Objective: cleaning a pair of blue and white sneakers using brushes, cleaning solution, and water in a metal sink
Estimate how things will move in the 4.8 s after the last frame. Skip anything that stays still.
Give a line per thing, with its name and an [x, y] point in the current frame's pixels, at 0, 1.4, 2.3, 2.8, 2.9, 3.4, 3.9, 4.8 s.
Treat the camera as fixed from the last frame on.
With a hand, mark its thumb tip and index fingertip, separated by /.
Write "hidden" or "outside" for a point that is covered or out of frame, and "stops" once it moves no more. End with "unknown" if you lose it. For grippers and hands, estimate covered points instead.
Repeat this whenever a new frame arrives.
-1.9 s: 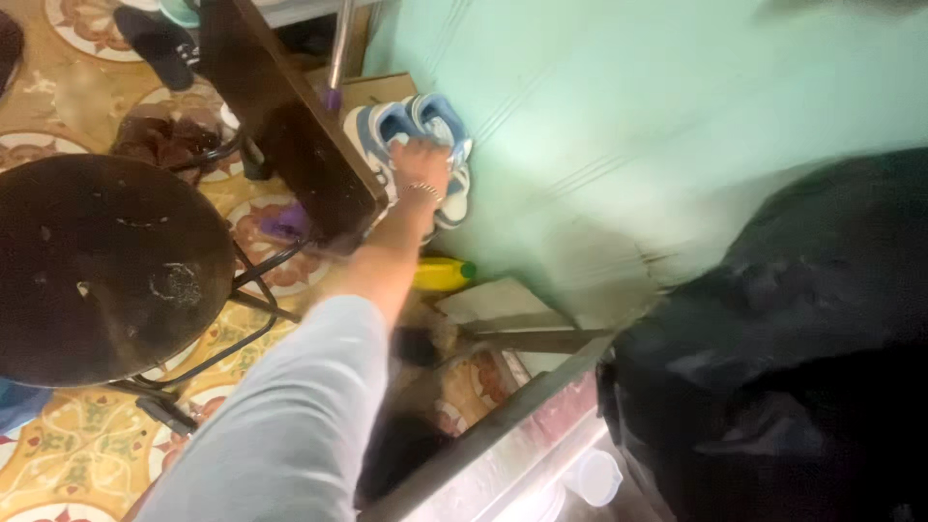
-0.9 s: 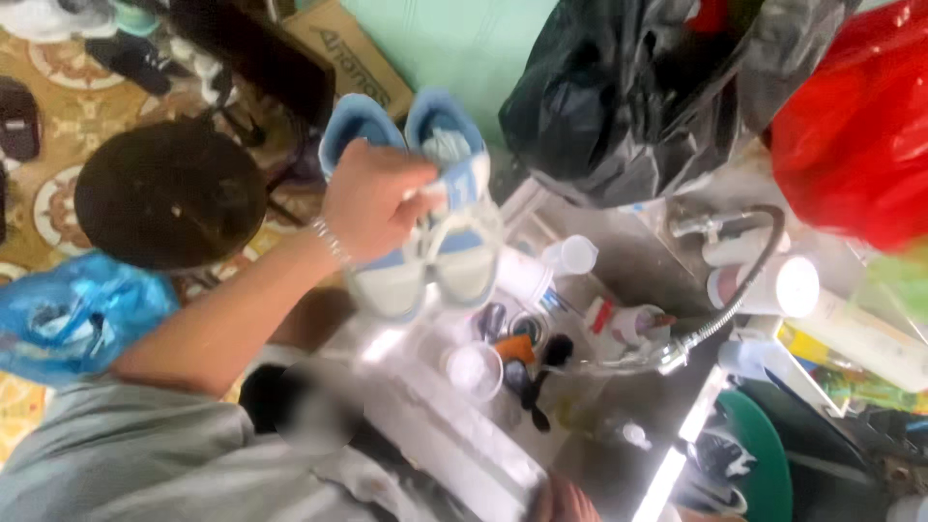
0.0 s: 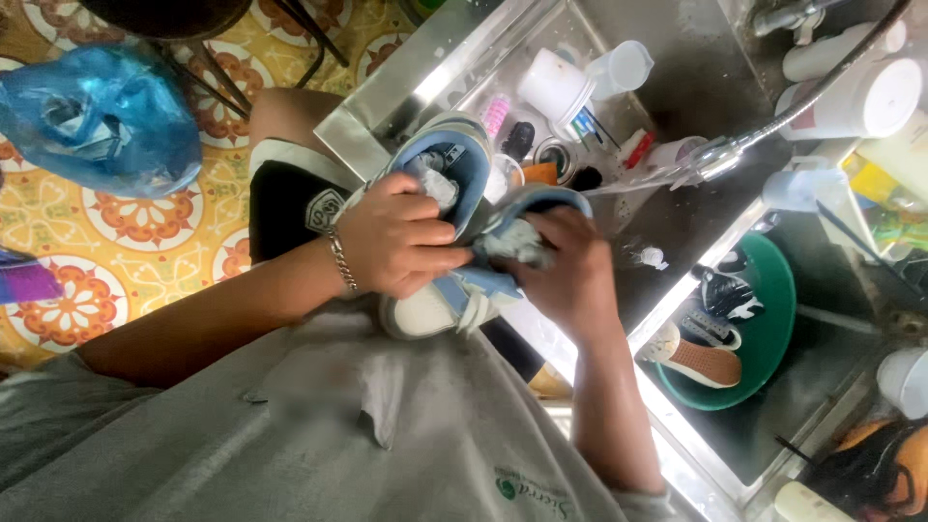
blue and white sneaker: [439, 181] [385, 159] [407, 148] [451, 143] [460, 148] [448, 176] [506, 256] [509, 261]
blue and white sneaker: [486, 273] [499, 198] [475, 214] [506, 235] [496, 278] [623, 163] [581, 159] [621, 187]
crumpled white paper stuffing: [513, 244] hidden outside hidden hidden hidden hidden hidden
white shoelace: hidden hidden hidden hidden hidden [454, 226] [511, 248] [525, 256]
white shoelace: [473, 307] hidden [462, 264] [488, 273] [473, 289] [623, 140] [583, 138] [628, 159]
left hand: [457, 256]/[460, 256] [433, 252]/[439, 252] [456, 217]/[464, 212] [478, 230]/[484, 223] [487, 223]/[490, 217] [441, 196]/[446, 176] [488, 244]/[469, 241] [528, 285]/[512, 271]
right hand: [489, 252]/[524, 219] [454, 178]/[459, 173] outside [548, 209]/[564, 175] [569, 248]/[583, 228] [635, 224]/[633, 229] [591, 208]/[588, 215] [590, 271]/[586, 260]

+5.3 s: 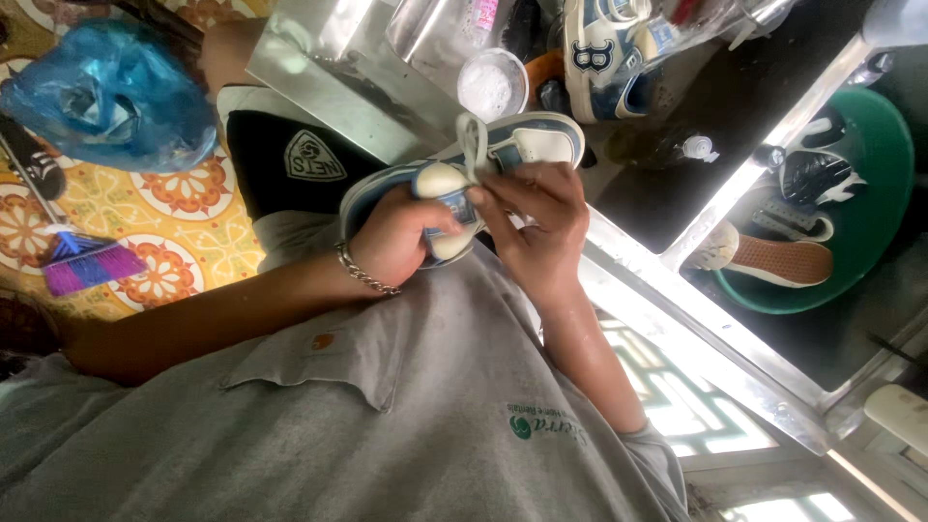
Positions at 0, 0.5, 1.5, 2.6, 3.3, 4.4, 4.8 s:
blue and white sneaker: [457, 181] [465, 176] [472, 171] [473, 143] [485, 140] [498, 124] [505, 117]
white shoelace: [474, 152] [628, 213] [480, 199] [524, 187] [500, 213] [524, 227] [513, 193]
left hand: [468, 220]/[466, 204] [464, 216]/[465, 200] [472, 181]/[465, 176] [482, 220]/[479, 218] [479, 218]/[476, 217] [504, 180]/[505, 164] [500, 166]/[506, 140]
right hand: [475, 182]/[485, 170] [888, 188]/[884, 150] [500, 266]/[503, 271] [505, 189]/[505, 188] [513, 210]/[493, 229] [642, 217]/[636, 221] [519, 187]/[519, 187]

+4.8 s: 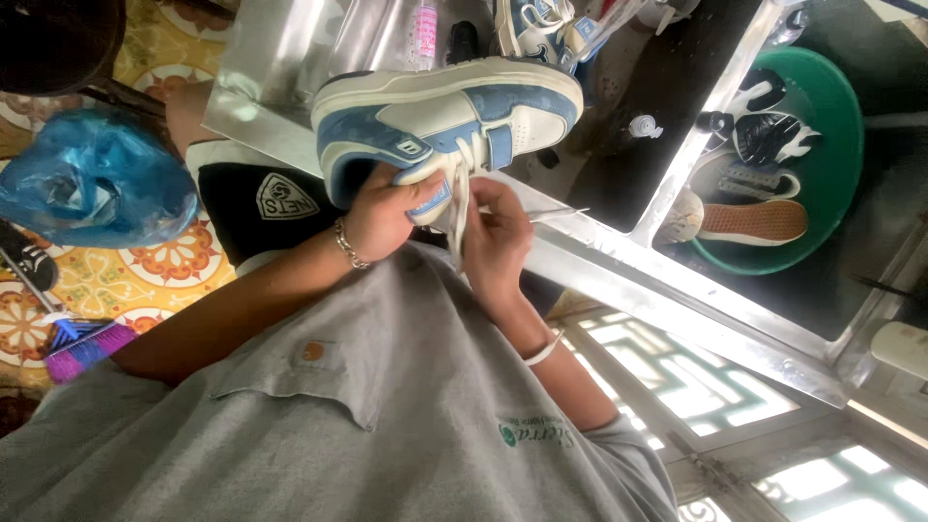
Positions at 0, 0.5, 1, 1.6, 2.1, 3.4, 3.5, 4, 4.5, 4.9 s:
blue and white sneaker: [442, 128] [444, 134] [445, 147] [434, 127] [456, 127] [450, 173] [451, 175] [444, 208] [454, 232] [445, 173]
white shoelace: [464, 196] [478, 216] [501, 214] [476, 212] [496, 207] [477, 203] [475, 205] [520, 235] [644, 307] [476, 206]
left hand: [447, 173]/[449, 148] [459, 191]/[468, 187] [469, 211]/[477, 196] [448, 195]/[456, 172] [451, 167]/[458, 166] [457, 212]/[462, 191] [459, 209]/[463, 180] [453, 226]/[466, 218] [459, 255]/[440, 267] [456, 214]/[458, 212]
right hand: [468, 189]/[469, 189] [479, 204]/[465, 204] [541, 186]/[537, 212] [557, 212]/[559, 244] [635, 220]/[588, 258] [484, 214]/[493, 230] [485, 223]/[496, 242] [537, 284]/[569, 193] outside [488, 195]/[486, 184]

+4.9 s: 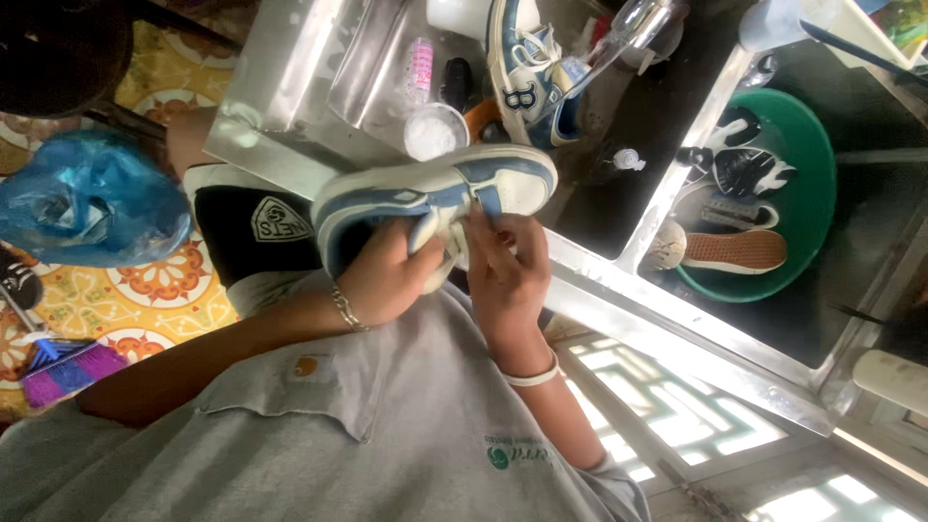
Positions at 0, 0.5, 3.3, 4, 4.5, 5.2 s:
blue and white sneaker: [435, 200] [418, 187] outside [409, 14] stops
blue and white sneaker: [531, 77] [531, 77] [531, 77] [531, 77] [531, 77] [539, 60]
white shoelace: [464, 232] [458, 225] [660, 409] [523, 261] [484, 155] [434, 117]
white shoelace: [534, 51] [534, 51] [534, 51] [534, 51] [534, 51] [552, 40]
left hand: [445, 239]/[448, 237] [444, 231]/[440, 226] [538, 27]/outside [505, 261]/[512, 276] [413, 154]/[416, 132] [355, 130]/[367, 128]
right hand: [476, 221]/[474, 211] [474, 220]/[458, 230] [694, 370]/[688, 373] [504, 288]/[569, 224] [526, 136]/[508, 152] [544, 105]/[574, 102]

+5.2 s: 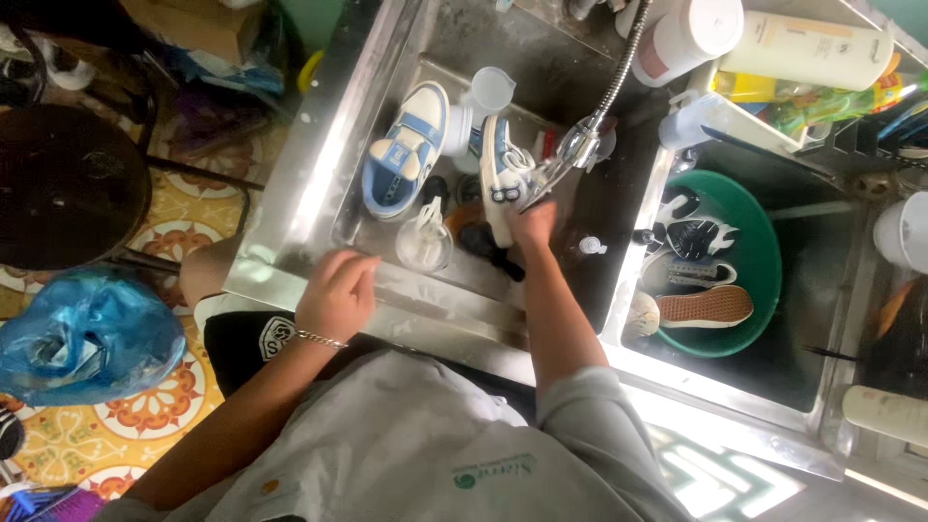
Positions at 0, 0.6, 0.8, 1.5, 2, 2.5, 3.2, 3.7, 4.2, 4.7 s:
blue and white sneaker: [510, 177] [507, 210] [481, 239] [448, 327] [444, 326] [436, 326] [440, 324] [434, 329] [440, 327] [446, 313]
white shoelace: [518, 157] [512, 165] [471, 190] [452, 295] [447, 305] [488, 268] [447, 310] [452, 314] [519, 348] [483, 320]
left hand: [370, 263]/[381, 261] [412, 272]/[419, 263] [445, 258]/[445, 238] [430, 356]/[453, 328] [444, 379]/[450, 375] [428, 376]/[450, 400] [418, 366]/[432, 337] [411, 362]/[443, 306] [412, 359]/[456, 300] [428, 350]/[443, 323]
right hand: [520, 209]/[544, 204] [513, 223]/[527, 226] [469, 279]/[493, 276] [502, 317]/[506, 300] [475, 310]/[480, 278] [573, 212]/[567, 218] [467, 328]/[467, 326] [456, 330]/[453, 333] [677, 380]/[604, 404] [609, 350]/[609, 345]

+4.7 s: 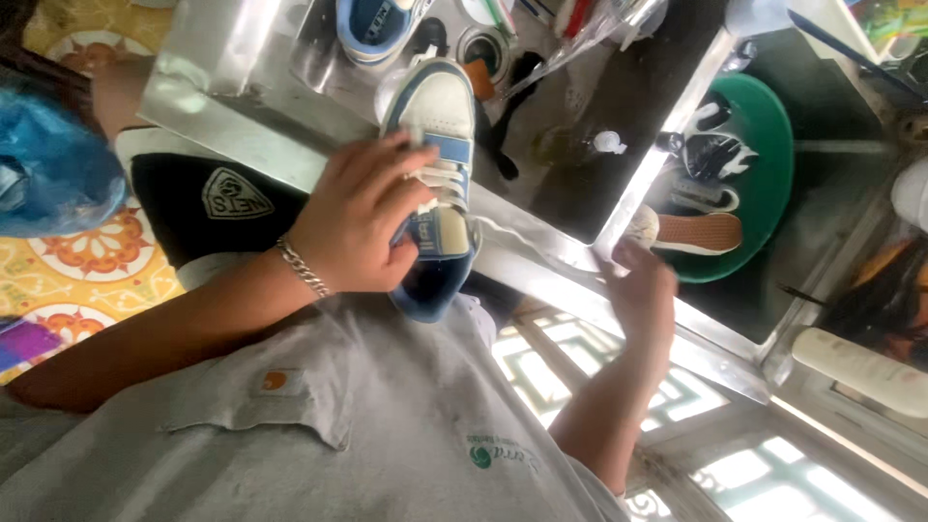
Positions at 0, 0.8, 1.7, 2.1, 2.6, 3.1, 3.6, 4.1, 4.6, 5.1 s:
blue and white sneaker: [432, 188] [432, 207] [457, 213] [459, 213] [458, 208] [459, 189] [457, 205] stops
white shoelace: [471, 210] [439, 201] [473, 208] [495, 212] [462, 201] [481, 228] [467, 198] [454, 196] stops
left hand: [403, 233]/[426, 202] [429, 242]/[468, 159] [422, 245]/[482, 170] [420, 243]/[470, 180] [436, 239]/[413, 221] [465, 437]/[439, 354] [442, 210]/[443, 194] [446, 158]/[432, 154] [439, 204]/[431, 203] [438, 179]/[431, 166]
right hand: [607, 264]/[608, 259] [467, 210]/[467, 221] [577, 181]/[562, 209] [673, 191]/[648, 219] [575, 254]/[588, 213] [492, 247]/[501, 207] [485, 246]/[495, 209] [480, 252]/[492, 204] stops

